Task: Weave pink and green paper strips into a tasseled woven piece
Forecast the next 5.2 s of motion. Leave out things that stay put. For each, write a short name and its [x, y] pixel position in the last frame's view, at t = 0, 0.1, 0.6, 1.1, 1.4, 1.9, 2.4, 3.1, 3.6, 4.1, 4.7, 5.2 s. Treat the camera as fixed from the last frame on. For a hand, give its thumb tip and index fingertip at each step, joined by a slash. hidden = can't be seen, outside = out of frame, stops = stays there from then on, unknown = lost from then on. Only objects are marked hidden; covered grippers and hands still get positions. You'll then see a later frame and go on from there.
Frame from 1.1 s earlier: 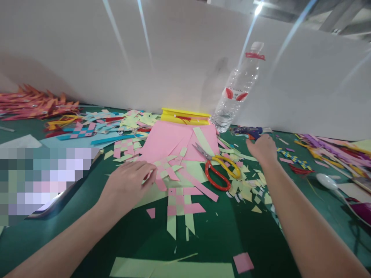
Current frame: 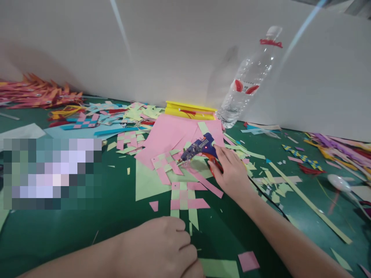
blue hot glue gun: [200, 148] [200, 148] [200, 147] [200, 147] [200, 147] [200, 147] [200, 147] [208, 142] [251, 130] [246, 135] [251, 138] [251, 138]
left hand: [198, 268]/[180, 274] [199, 268]/[180, 272] [199, 264]/[180, 274] [200, 265]/[183, 271] [201, 267]/[184, 270] [205, 267]/[182, 271] [207, 267]/[182, 270] [203, 267]/[179, 276] [201, 264]/[182, 273] [205, 260]/[176, 266] [205, 261]/[180, 265] [202, 258]/[178, 264]
right hand: [211, 161]/[211, 145] [211, 161]/[211, 145] [212, 160]/[212, 145] [212, 160]/[211, 146] [213, 160]/[211, 145] [213, 160]/[211, 146] [212, 160]/[212, 144] [214, 155]/[220, 139] [249, 137]/[259, 135] [248, 139]/[260, 139] [183, 212]/[191, 195] [198, 202]/[197, 192]

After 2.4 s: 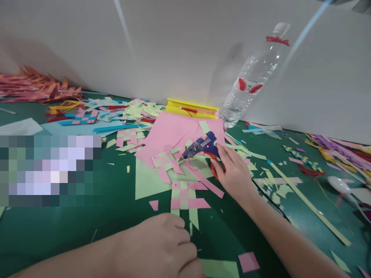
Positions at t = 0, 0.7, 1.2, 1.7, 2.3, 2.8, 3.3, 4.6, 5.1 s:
blue hot glue gun: [202, 146] [210, 141] [253, 130] [248, 135] [254, 137] stops
pink and green woven paper piece: [184, 195] [184, 195] [184, 195] [184, 195] [184, 195] [187, 193] [190, 191] [189, 168] [184, 164]
left hand: [208, 268]/[182, 271] [204, 268]/[180, 277] [202, 265]/[182, 274] [206, 262]/[177, 267] [206, 263]/[181, 266] [203, 260]/[179, 265] [203, 254]/[177, 262] [159, 157]/[162, 158] [157, 160]/[163, 161]
right hand: [214, 159]/[214, 143] [216, 155]/[222, 138] [251, 137]/[261, 135] [249, 139]/[261, 140] [183, 212]/[191, 195] [199, 201]/[197, 192] [203, 201]/[199, 193] [197, 155]/[199, 152] [192, 155]/[192, 151]

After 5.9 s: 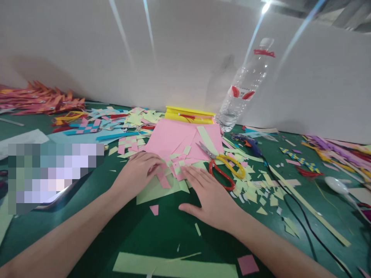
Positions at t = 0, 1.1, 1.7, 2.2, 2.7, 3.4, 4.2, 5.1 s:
red and yellow scissors: [218, 162] [218, 162] [218, 162] [217, 162] [221, 159] [213, 178] [211, 180] [211, 180]
right hand: [178, 208]/[180, 173] [184, 204]/[181, 179] [182, 202]/[180, 180] [220, 170]/[225, 164] [226, 169]/[229, 162] [220, 187]/[218, 171] [217, 190]/[215, 176] [218, 191]/[216, 177]

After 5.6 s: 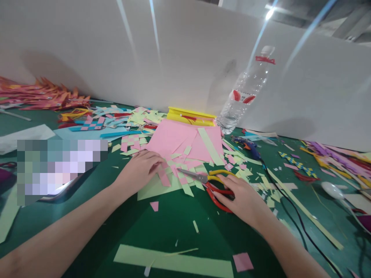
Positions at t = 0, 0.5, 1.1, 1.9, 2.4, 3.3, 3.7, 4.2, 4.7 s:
red and yellow scissors: [210, 181] [209, 179] [209, 181] [212, 174] [233, 166] [237, 168] [240, 172] stops
long pink paper strip: [207, 184] [207, 184] [207, 184] [207, 184] [207, 184] [207, 184] [207, 184] [211, 174] [209, 171]
right hand: [217, 191]/[217, 176] [216, 189]/[217, 175] [215, 192]/[214, 178] [219, 185]/[218, 171] [236, 173]/[242, 169] [241, 172]/[248, 171] [237, 174]/[234, 169] [224, 183]/[220, 181] [209, 199]/[203, 189]

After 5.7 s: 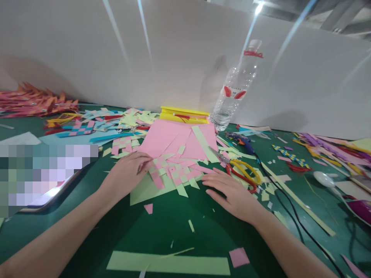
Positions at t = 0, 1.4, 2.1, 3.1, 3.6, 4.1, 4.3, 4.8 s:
pink and green woven paper piece: [180, 173] [181, 173] [182, 170] [182, 183] [186, 195] stops
pink and green woven paper piece: [159, 168] [160, 166] [160, 163] [158, 171] [161, 182] stops
left hand: [150, 163]/[151, 163] [155, 162]/[153, 156] [151, 161]/[150, 155] [153, 166]/[153, 160] [158, 176]/[156, 169] [153, 172]/[161, 172] [152, 171]/[160, 168] [143, 166]/[157, 162]
right hand: [208, 191]/[200, 187] [208, 190]/[202, 176] [207, 191]/[199, 182] [211, 184]/[202, 174] [210, 184]/[198, 172] [249, 156]/[247, 148] [247, 152]/[254, 145] [235, 143]/[251, 142]

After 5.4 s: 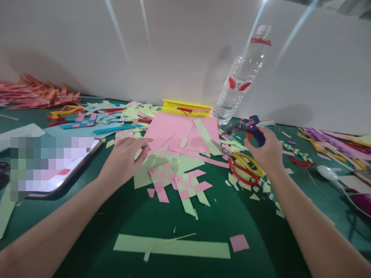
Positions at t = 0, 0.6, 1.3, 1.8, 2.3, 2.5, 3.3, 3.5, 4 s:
blue hot glue gun: [245, 127] [226, 160] [222, 163] [221, 163] [225, 159] [230, 153] [244, 135] stops
left hand: [148, 149]/[153, 144] [152, 167]/[156, 167] [147, 161]/[150, 163] [151, 165]/[151, 167] [150, 164]/[150, 166] [142, 158]/[144, 159] [121, 145]/[120, 139] [118, 145]/[121, 143] [119, 149]/[123, 146]
right hand: [246, 141]/[256, 129] [238, 169]/[239, 149] [238, 169]/[233, 154] [236, 171]/[232, 155] [234, 172]/[238, 150] [237, 164]/[243, 144] [247, 139]/[255, 141] [247, 137]/[256, 134] [242, 150]/[243, 144]

